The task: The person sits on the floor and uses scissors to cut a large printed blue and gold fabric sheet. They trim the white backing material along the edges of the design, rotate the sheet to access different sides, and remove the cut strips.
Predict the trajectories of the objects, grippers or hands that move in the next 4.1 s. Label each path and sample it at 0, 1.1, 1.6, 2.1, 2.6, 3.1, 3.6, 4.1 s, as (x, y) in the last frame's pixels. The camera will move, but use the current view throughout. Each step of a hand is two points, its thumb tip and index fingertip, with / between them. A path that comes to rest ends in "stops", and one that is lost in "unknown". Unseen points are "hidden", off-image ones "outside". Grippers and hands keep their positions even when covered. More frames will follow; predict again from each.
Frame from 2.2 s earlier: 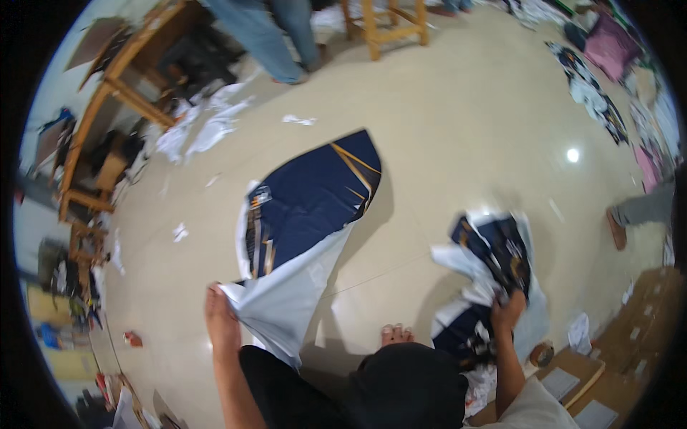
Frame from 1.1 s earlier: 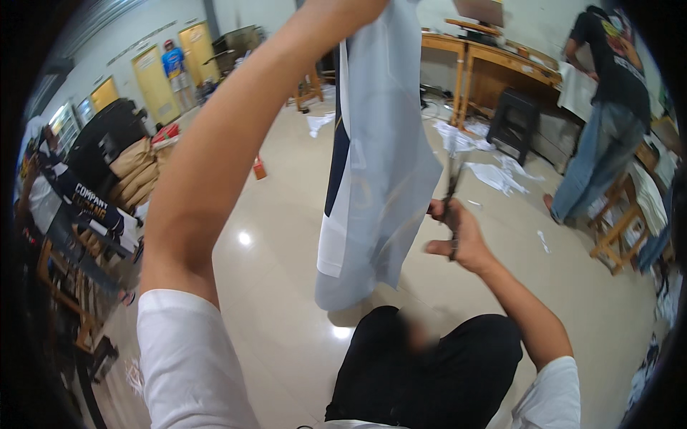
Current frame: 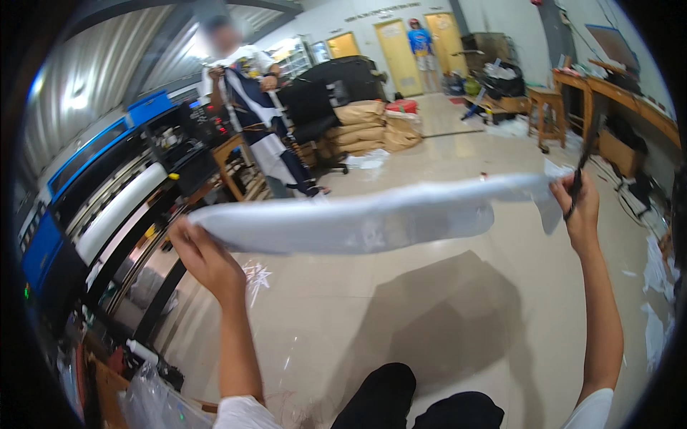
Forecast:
navy and gold printed fabric sheet with white border: (370, 220) (404, 297) (408, 308) (415, 262) (409, 253) (437, 288) (438, 289) (444, 289)
black scissors: (581, 166) (470, 336) (461, 366) (515, 217) (604, 231) (536, 304) (520, 313) (541, 312)
left hand: (190, 226)/(196, 219) (372, 325)/(356, 319) (336, 335)/(341, 332) (347, 229)/(351, 228) (278, 258)/(283, 247) (373, 331)/(372, 331) (370, 345)/(367, 347) (383, 360)/(379, 361)
right hand: (554, 185)/(563, 186) (459, 354)/(476, 353) (446, 380)/(452, 377) (505, 210)/(504, 211) (581, 229)/(583, 226) (517, 311)/(521, 313) (509, 330)/(513, 329) (531, 334)/(537, 331)

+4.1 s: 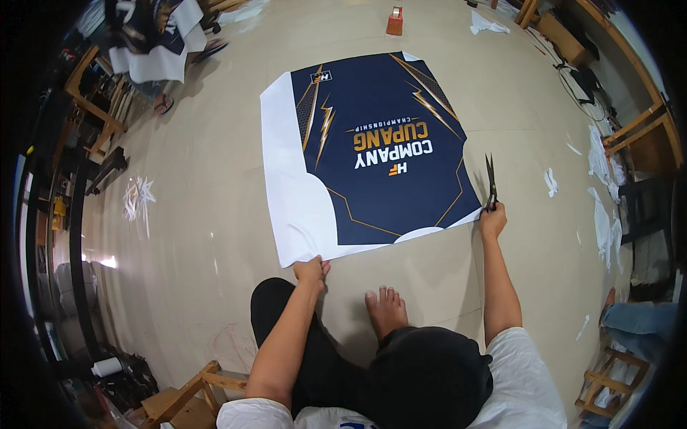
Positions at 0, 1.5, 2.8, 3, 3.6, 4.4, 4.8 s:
navy and gold printed fabric sheet with white border: (370, 152) (358, 175) (377, 160) (372, 158) (370, 169) (370, 177) (367, 178)
black scissors: (492, 186) (353, 295) (343, 289) (338, 288) (350, 293) (359, 289) (357, 292)
left hand: (316, 256)/(311, 257) (340, 261)/(341, 271) (334, 260)/(333, 272) (330, 258)/(328, 269) (347, 264)/(346, 274) (353, 268)/(351, 277) (352, 268)/(348, 279)
right hand: (482, 208)/(488, 206) (349, 308)/(372, 304) (351, 309)/(370, 297) (359, 308)/(368, 293) (340, 306)/(349, 319) (355, 304)/(376, 305) (351, 305)/(370, 311)

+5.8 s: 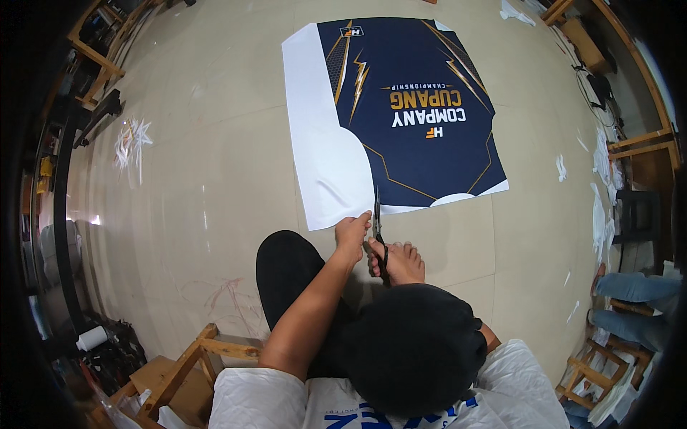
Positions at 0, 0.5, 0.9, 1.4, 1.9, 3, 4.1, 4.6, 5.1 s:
black scissors: (379, 231) (380, 227) (381, 224) (381, 224) (380, 224) (383, 214) (383, 201) stops
right hand: (371, 243)/(381, 265) (374, 236)/(376, 258) (375, 234)/(378, 255) (373, 233)/(377, 251) (372, 234)/(379, 252) (375, 224)/(385, 238) (377, 209)/(386, 226) stops

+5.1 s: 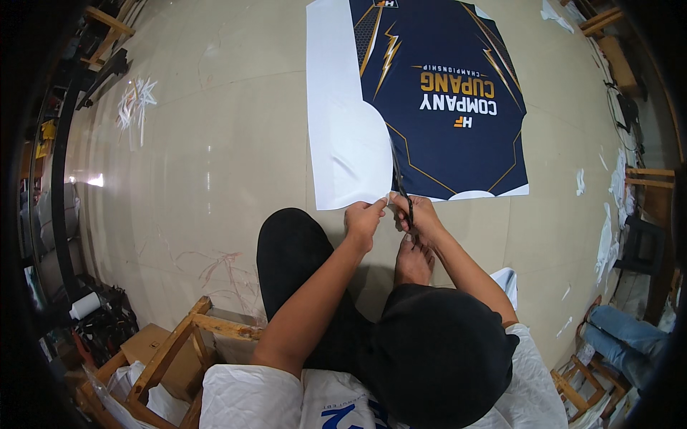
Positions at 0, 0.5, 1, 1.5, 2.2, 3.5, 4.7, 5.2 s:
black scissors: (400, 184) (403, 173) (404, 174) (405, 158) (406, 158) (407, 152) (404, 139) (406, 138)
right hand: (392, 193)/(402, 209) (394, 181)/(404, 197) (395, 182)/(406, 196) (397, 169)/(410, 184) (400, 171)/(414, 183) (400, 162)/(415, 173) (401, 153)/(416, 162) (405, 154)/(421, 161)

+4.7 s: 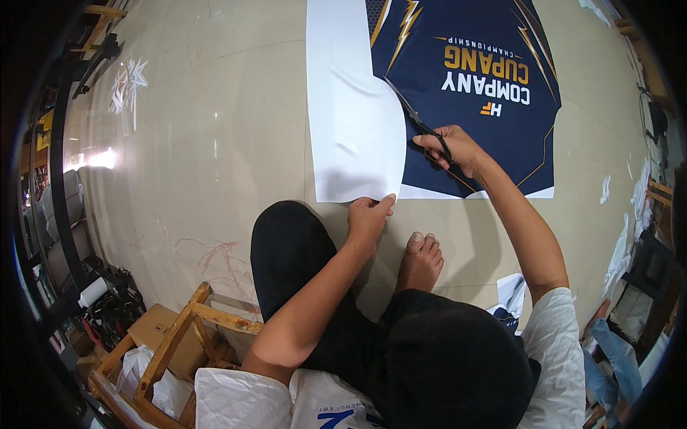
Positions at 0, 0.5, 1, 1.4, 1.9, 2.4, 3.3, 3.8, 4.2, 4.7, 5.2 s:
navy and gold printed fabric sheet with white border: (434, 86) (433, 85) (434, 85) (434, 85) (433, 84) (433, 84) (432, 84) (432, 84) (431, 84) (433, 83) (459, 68)
black scissors: (420, 123) (422, 122) (419, 112) (418, 109) (423, 109) (423, 106) (426, 103) (425, 102) (425, 101) (426, 103) (544, 157)
left hand: (395, 196)/(387, 210) (394, 197)/(386, 212) (395, 196)/(388, 211) (393, 197)/(387, 211) (394, 196)/(387, 212) (394, 196)/(388, 211) (395, 197)/(389, 212) (395, 197)/(390, 212) (395, 197)/(390, 211) (383, 189)/(382, 199) (321, 110)/(318, 114)
right hand: (415, 140)/(432, 150) (420, 141)/(438, 150) (419, 129)/(438, 139) (419, 126)/(437, 134) (422, 123)/(440, 130) (424, 123)/(442, 129) (431, 121)/(450, 124) (431, 119)/(449, 123) (431, 118)/(449, 121) (432, 123)/(454, 128) (537, 167)/(547, 174)

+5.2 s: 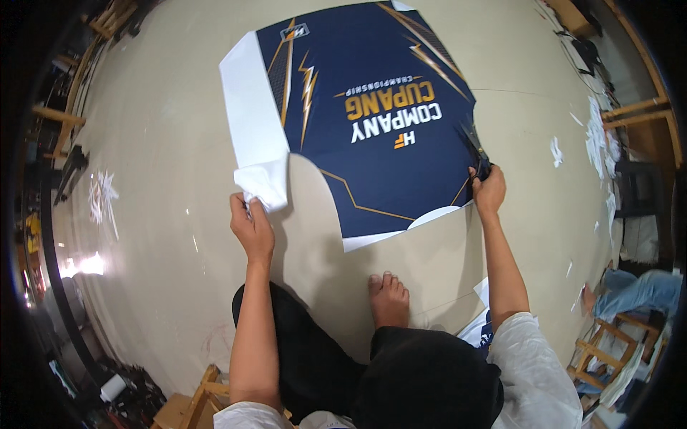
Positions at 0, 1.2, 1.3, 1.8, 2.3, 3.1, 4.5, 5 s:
navy and gold printed fabric sheet with white border: (360, 116) (398, 151) (395, 151) (400, 159) (395, 164) hidden hidden (394, 163)
black scissors: (478, 156) (437, 240) (413, 258) (394, 262) (392, 257) (391, 256) (385, 247) (383, 241)
left hand: (254, 198)/(254, 201) (340, 230)/(308, 199) (339, 237)/(303, 210) (352, 223)/(317, 194) (357, 230)/(315, 200) unknown
right hand: (474, 168)/(487, 170) (426, 259)/(434, 268) (406, 277)/(420, 286) (394, 281)/(401, 291) (389, 271)/(402, 282) (387, 269)/(401, 279) (382, 262)/(397, 273) (378, 254)/(394, 265)

